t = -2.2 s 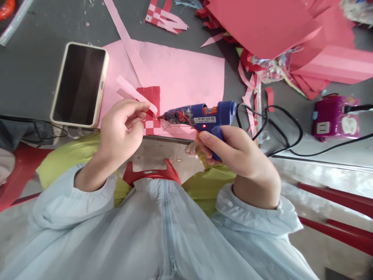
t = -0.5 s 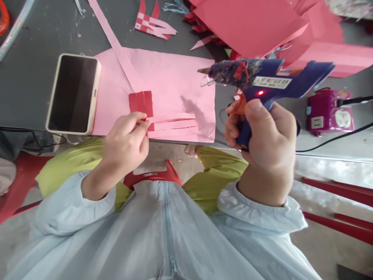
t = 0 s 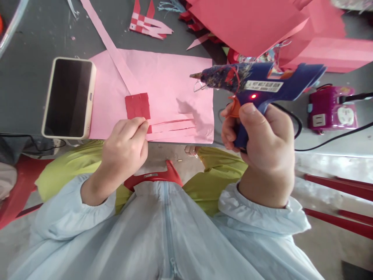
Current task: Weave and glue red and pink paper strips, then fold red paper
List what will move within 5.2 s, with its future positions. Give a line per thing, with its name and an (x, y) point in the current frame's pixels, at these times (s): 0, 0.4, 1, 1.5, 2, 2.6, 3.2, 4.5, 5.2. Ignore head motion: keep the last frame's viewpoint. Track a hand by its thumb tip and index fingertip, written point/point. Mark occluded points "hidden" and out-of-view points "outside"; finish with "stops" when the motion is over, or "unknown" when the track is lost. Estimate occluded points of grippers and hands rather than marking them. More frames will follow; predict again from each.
blue hot glue gun: (258, 84) (257, 85) (256, 86) (256, 85) (255, 86) (251, 87) (250, 86) (239, 86) (235, 85)
right hand: (241, 105)/(226, 119) (241, 105)/(225, 121) (239, 106)/(224, 123) (240, 105)/(224, 121) (240, 106)/(224, 123) (237, 107)/(223, 123) (235, 107)/(223, 126) (226, 106)/(217, 130) (223, 105)/(214, 125)

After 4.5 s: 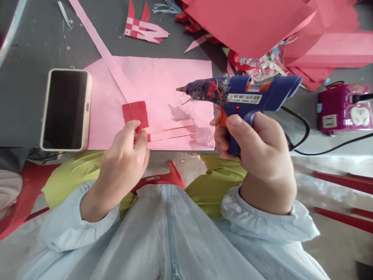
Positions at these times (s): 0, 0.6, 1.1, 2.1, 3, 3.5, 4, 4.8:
blue hot glue gun: (240, 95) (236, 94) (246, 94) (218, 101) (179, 109) (179, 108) (179, 109) (182, 105)
red and pink woven paper piece with long strips: (145, 128) (144, 128) (143, 133) (145, 132) (147, 138) stops
right hand: (227, 116)/(218, 139) (223, 115)/(214, 134) (233, 117)/(218, 130) (186, 140)/(192, 128) (170, 138)/(171, 126) (168, 140)/(169, 128) (170, 141)/(171, 128) (168, 139)/(172, 128)

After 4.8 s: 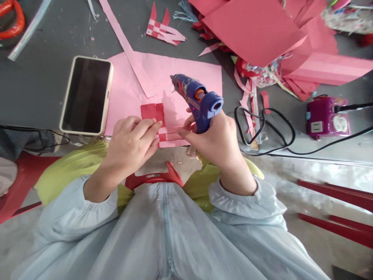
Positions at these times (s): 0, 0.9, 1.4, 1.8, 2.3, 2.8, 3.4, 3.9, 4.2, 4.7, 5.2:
blue hot glue gun: (197, 98) (197, 87) (191, 82) (191, 77) (189, 79) (175, 79) (181, 79) (183, 96) (185, 96) (180, 102) (178, 102)
left hand: (155, 138)/(160, 126) (161, 137)/(159, 126) (163, 138)/(159, 128) (163, 138)/(160, 131) (163, 138)/(161, 127) (161, 136)/(158, 132) (162, 137)/(160, 128) (162, 137)/(160, 125) (161, 138)/(160, 124) (154, 143)/(159, 126) (152, 142)/(159, 134)
right hand: (180, 130)/(185, 120) (181, 124)/(184, 113) (171, 124)/(175, 112) (170, 121)/(172, 109) (174, 119)/(178, 107) (161, 121)/(163, 112) (170, 121)/(172, 111) (173, 129)/(181, 113) (176, 127)/(183, 113) stops

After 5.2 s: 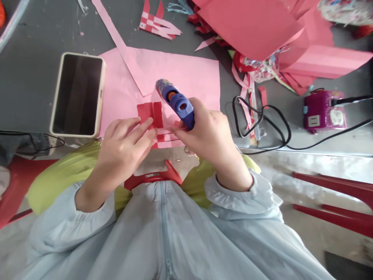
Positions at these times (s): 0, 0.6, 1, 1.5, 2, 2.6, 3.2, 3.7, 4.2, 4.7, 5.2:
blue hot glue gun: (175, 100) (174, 100) (172, 102) (173, 101) (172, 99) (172, 99) (196, 91) (229, 72) (227, 109) (206, 128) (205, 129)
left hand: (150, 143)/(157, 134) (148, 143)/(155, 136) (136, 138)/(148, 128) (140, 142)/(154, 129) (143, 145)/(155, 134) (147, 146)/(158, 136) (146, 147)/(158, 141) (156, 146)/(163, 131) (149, 144)/(156, 131) stops
right hand: (175, 126)/(179, 111) (173, 123)/(177, 108) (172, 123)/(178, 111) (172, 123)/(176, 111) (174, 126)/(171, 107) (173, 127)/(170, 108) (182, 123)/(186, 111) (197, 109)/(200, 101) (213, 135)/(221, 144) (200, 149)/(214, 161) (200, 150)/(217, 165)

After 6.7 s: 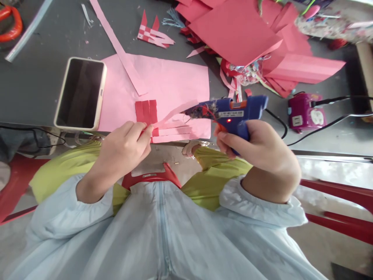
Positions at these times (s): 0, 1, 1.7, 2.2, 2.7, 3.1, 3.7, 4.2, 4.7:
blue hot glue gun: (228, 112) (267, 86) (266, 85) (263, 86) (263, 86) (262, 85) (260, 85) (237, 80) (202, 107)
left hand: (143, 139)/(150, 132) (148, 139)/(154, 129) (149, 138)/(154, 129) (147, 139)/(155, 130) (149, 140)/(159, 130) (144, 138)/(150, 129) (133, 133)/(150, 125) (136, 136)/(143, 131) (142, 142)/(140, 152)
right hand: (216, 137)/(220, 141) (241, 122)/(240, 126) (240, 121)/(239, 124) (238, 121)/(236, 123) (236, 122)/(235, 124) (234, 121)/(232, 123) (230, 122)/(229, 122) (217, 107)/(222, 97) (206, 115)/(216, 99)

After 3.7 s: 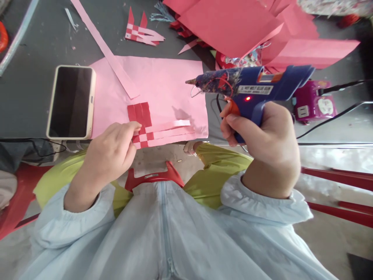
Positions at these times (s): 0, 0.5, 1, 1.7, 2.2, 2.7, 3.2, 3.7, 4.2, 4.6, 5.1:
blue hot glue gun: (251, 86) (228, 78) (195, 107) (197, 120) (192, 112) stops
red and pink woven paper piece with long strips: (147, 129) (147, 130) (145, 130) (143, 139) (146, 138) (149, 142) (140, 149) stops
left hand: (127, 140)/(143, 130) (129, 142)/(137, 137) (137, 148)/(136, 157) (144, 151)/(144, 157) (155, 155)/(155, 150) (162, 154)/(161, 143) (150, 165)/(151, 152) (151, 164)/(152, 151) (152, 166)/(151, 153) (150, 161)/(152, 151) (154, 168)/(154, 156)
right hand: (226, 122)/(224, 122) (212, 106)/(217, 94) (202, 114)/(212, 97) (197, 124)/(206, 110) (160, 137)/(157, 133) (160, 141)/(162, 140) (169, 147)/(169, 144) (148, 149)/(159, 155) (149, 151)/(160, 156) (147, 151)/(154, 138) (147, 150)/(157, 150)

